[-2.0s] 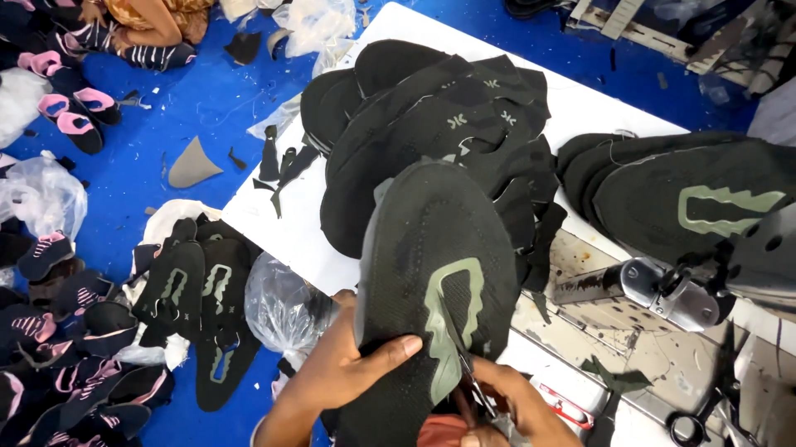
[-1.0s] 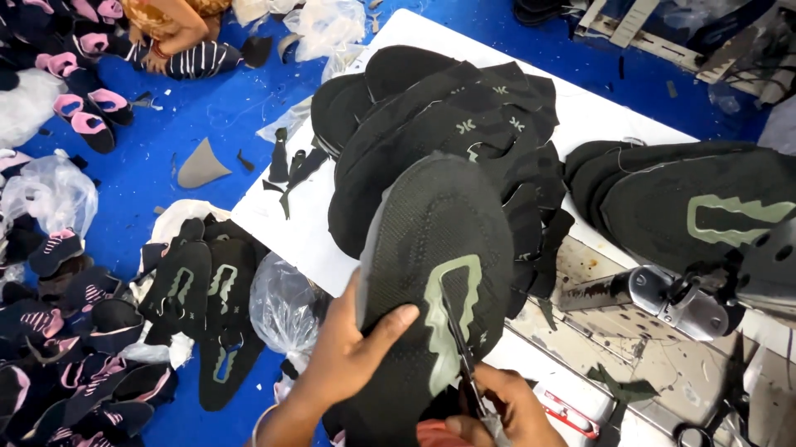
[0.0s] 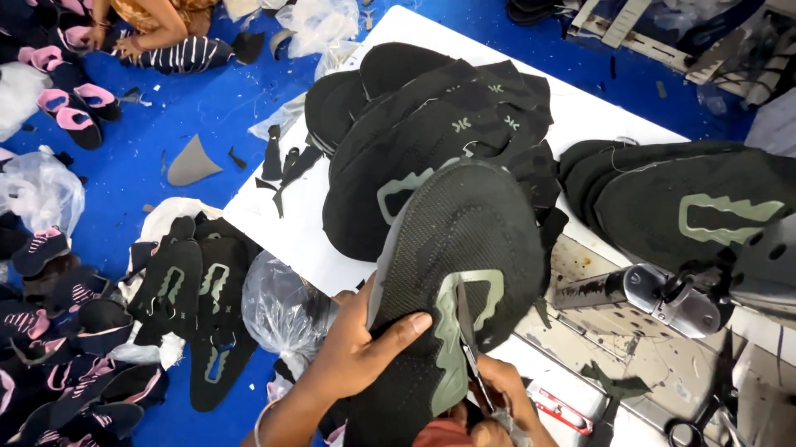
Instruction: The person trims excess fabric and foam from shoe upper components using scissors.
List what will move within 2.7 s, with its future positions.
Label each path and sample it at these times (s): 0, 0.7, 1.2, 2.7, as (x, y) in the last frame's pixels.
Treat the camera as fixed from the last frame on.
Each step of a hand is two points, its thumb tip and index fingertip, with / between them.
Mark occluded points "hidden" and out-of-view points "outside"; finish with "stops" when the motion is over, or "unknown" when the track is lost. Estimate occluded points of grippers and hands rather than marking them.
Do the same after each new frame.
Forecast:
black shoe upper with green trim: (442, 298) (436, 307) (427, 304) (426, 310)
metal scissors: (474, 366) (475, 377) (475, 361) (448, 337)
left hand: (423, 320)/(415, 271) (424, 331)/(422, 299) (428, 330)/(428, 314) (408, 329)/(403, 295)
right hand: (478, 423)/(460, 363) (466, 414)/(463, 354) (459, 399)/(462, 352) (461, 406)/(464, 345)

